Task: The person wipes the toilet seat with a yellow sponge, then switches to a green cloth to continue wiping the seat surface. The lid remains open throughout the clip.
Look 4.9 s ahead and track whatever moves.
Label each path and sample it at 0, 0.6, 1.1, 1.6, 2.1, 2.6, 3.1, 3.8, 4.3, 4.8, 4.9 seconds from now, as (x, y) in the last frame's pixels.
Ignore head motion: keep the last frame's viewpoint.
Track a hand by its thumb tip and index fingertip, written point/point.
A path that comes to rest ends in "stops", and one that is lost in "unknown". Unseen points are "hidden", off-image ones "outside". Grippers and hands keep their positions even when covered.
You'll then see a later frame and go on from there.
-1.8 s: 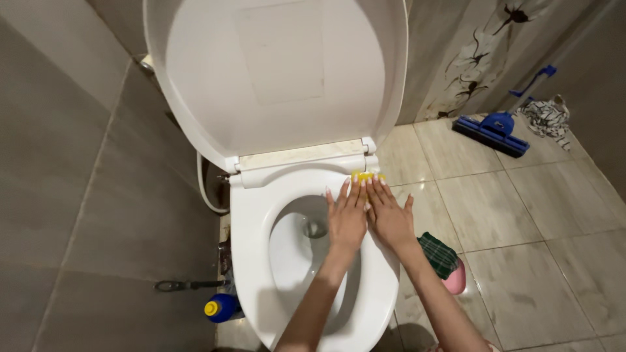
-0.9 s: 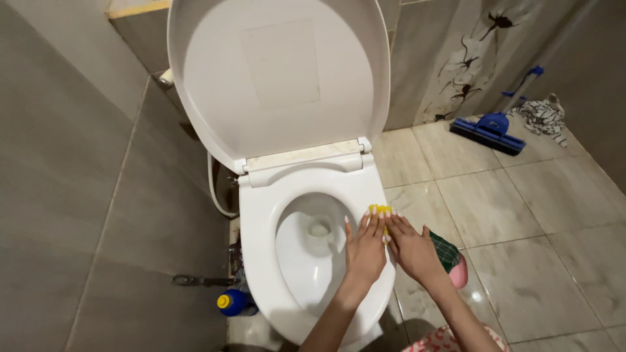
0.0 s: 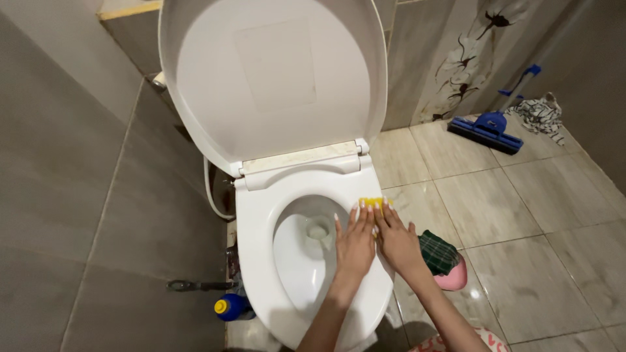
yellow sponge: (373, 211) (348, 185) (359, 216) (368, 231) (371, 203) (381, 247) (380, 232) (371, 214) (372, 246) (358, 203) (360, 209)
left hand: (370, 234)/(370, 209) (344, 210)/(342, 186) (353, 241)/(352, 218) (362, 255)/(360, 230) (365, 226)/(365, 201) (377, 273)/(379, 247) (375, 256)/(375, 231) (367, 234)/(366, 206) (362, 270)/(364, 242) (351, 226)/(348, 202) (353, 233)/(352, 208)
right hand: (379, 234)/(378, 209) (352, 207)/(349, 182) (364, 238)/(358, 214) (373, 255)/(370, 229) (373, 225)/(372, 200) (385, 270)/(388, 245) (384, 253)/(383, 228) (374, 233)/(373, 206) (375, 268)/(371, 239) (359, 223)/(356, 199) (361, 229)/(359, 205)

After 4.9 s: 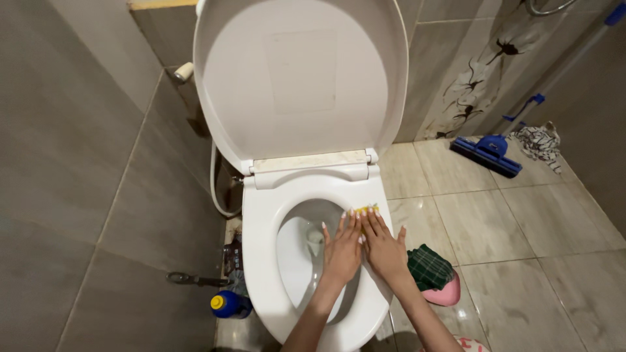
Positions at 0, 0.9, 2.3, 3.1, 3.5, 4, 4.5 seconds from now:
yellow sponge: (365, 219) (380, 244) (381, 228) (385, 267) (382, 226) (383, 269) (375, 260)
left hand: (357, 242)/(358, 217) (373, 263)/(376, 237) (381, 244)/(384, 219) (378, 290)/(382, 263) (377, 245)/(380, 218) (378, 292)/(379, 263) (368, 284)/(368, 255)
right hand: (364, 239)/(364, 215) (381, 267)/(382, 239) (388, 244)/(393, 223) (385, 289)/(388, 262) (384, 246)/(387, 221) (386, 293)/(388, 263) (378, 287)/(376, 255)

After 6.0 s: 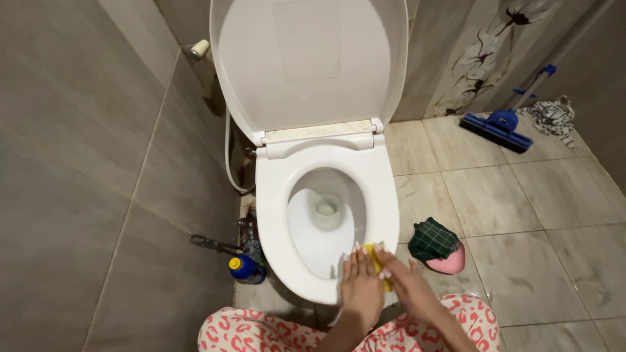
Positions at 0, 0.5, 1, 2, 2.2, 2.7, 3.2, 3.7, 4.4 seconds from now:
yellow sponge: (373, 267) (373, 253) (365, 257) (317, 276) (301, 267) (287, 260) (270, 219) (283, 228) (276, 243)
left hand: (374, 278)/(367, 255) (390, 267)/(378, 238) (379, 264)/(358, 241) (333, 288)/(327, 259) (315, 276)/(308, 249) (307, 265)/(284, 243) (290, 225)/(268, 203) (300, 235)/(286, 211) (293, 249)/(275, 226)
right hand: (390, 276)/(378, 250) (396, 212)/(394, 189) (372, 207)/(373, 184) (357, 206)/(368, 180) (358, 208)/(368, 180) (360, 211)/(369, 182) stops

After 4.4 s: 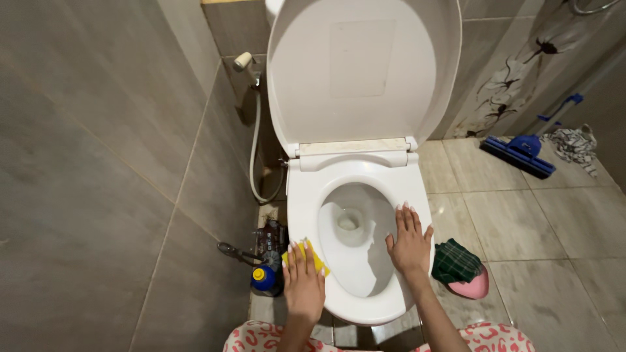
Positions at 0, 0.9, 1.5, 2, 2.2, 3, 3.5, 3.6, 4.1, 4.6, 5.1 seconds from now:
yellow sponge: (304, 260) (301, 217) (304, 214) (309, 232) (303, 233) (308, 181) (343, 175) (357, 176) (404, 199) (419, 215) (416, 214)
left hand: (321, 268)/(304, 243) (315, 226)/(304, 201) (318, 223)/(310, 198) (315, 242)/(316, 217) (306, 241)/(299, 220) (312, 195)/(308, 174) (346, 193)/(343, 172) (360, 195)/(359, 172) (401, 218)/(403, 195) (403, 217)/(405, 201) (412, 226)/(410, 205)
right hand: (390, 237)/(400, 207) (389, 236)/(400, 207) (389, 236)/(400, 207) (355, 241)/(356, 212) (316, 247)/(309, 224) (318, 194)/(314, 174) (352, 191)/(350, 170) (367, 194)/(365, 170) (411, 216)/(411, 197) (429, 232)/(431, 227) (419, 225)/(424, 204)

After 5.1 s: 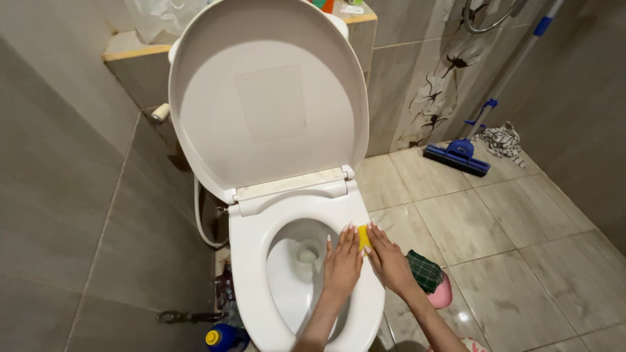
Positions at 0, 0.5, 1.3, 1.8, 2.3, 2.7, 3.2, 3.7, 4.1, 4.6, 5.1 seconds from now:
yellow sponge: (363, 239) (369, 245) (442, 239) (445, 260) (444, 280) (441, 286) (437, 291) (441, 292) (439, 291) (436, 281) (436, 281)
green plaid cloth: (424, 271) (424, 271) (424, 271) (424, 271) (424, 271) (424, 271) (424, 271) (424, 271) (427, 266) (425, 268) (432, 256)
left hand: (361, 252)/(355, 230) (362, 253)/(364, 242) (431, 249)/(433, 238) (436, 273)/(438, 262) (435, 295)/(438, 286) (431, 302)/(435, 293) (430, 312)/(434, 294) (432, 304)/(435, 285) (432, 304)/(430, 282) (434, 302)/(428, 280) (431, 297)/(427, 274)
right hand: (367, 250)/(369, 226) (376, 254)/(375, 243) (448, 253)/(446, 238) (455, 276)/(451, 263) (452, 295)/(448, 285) (448, 303)/(444, 289) (440, 310)/(441, 294) (447, 280)/(447, 271) (438, 276)/(448, 261) (443, 276)/(445, 271) (450, 267)/(451, 265)

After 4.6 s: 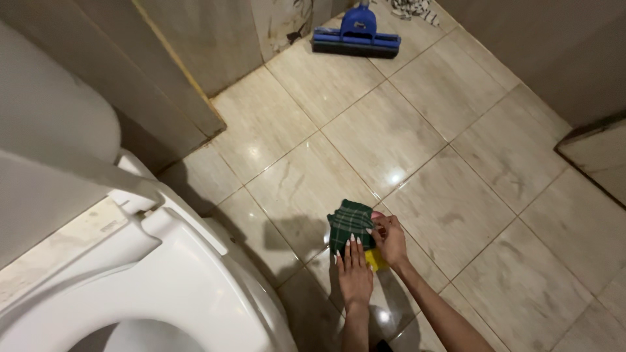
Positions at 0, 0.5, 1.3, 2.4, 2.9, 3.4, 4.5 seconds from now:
green plaid cloth: (351, 226) (355, 211) (374, 206) (332, 233) (249, 313) (231, 342) (185, 253)
left hand: (370, 264)/(357, 240) (365, 264)/(354, 238) (366, 257)/(355, 231) (342, 286)/(320, 247) outside/(211, 347) outside (186, 291)/(153, 267)
right hand: (373, 232)/(375, 222) (378, 221)/(380, 218) (394, 224)/(396, 222) (361, 262)/(366, 253) (284, 347)/(288, 334) outside (198, 278)/(179, 240)

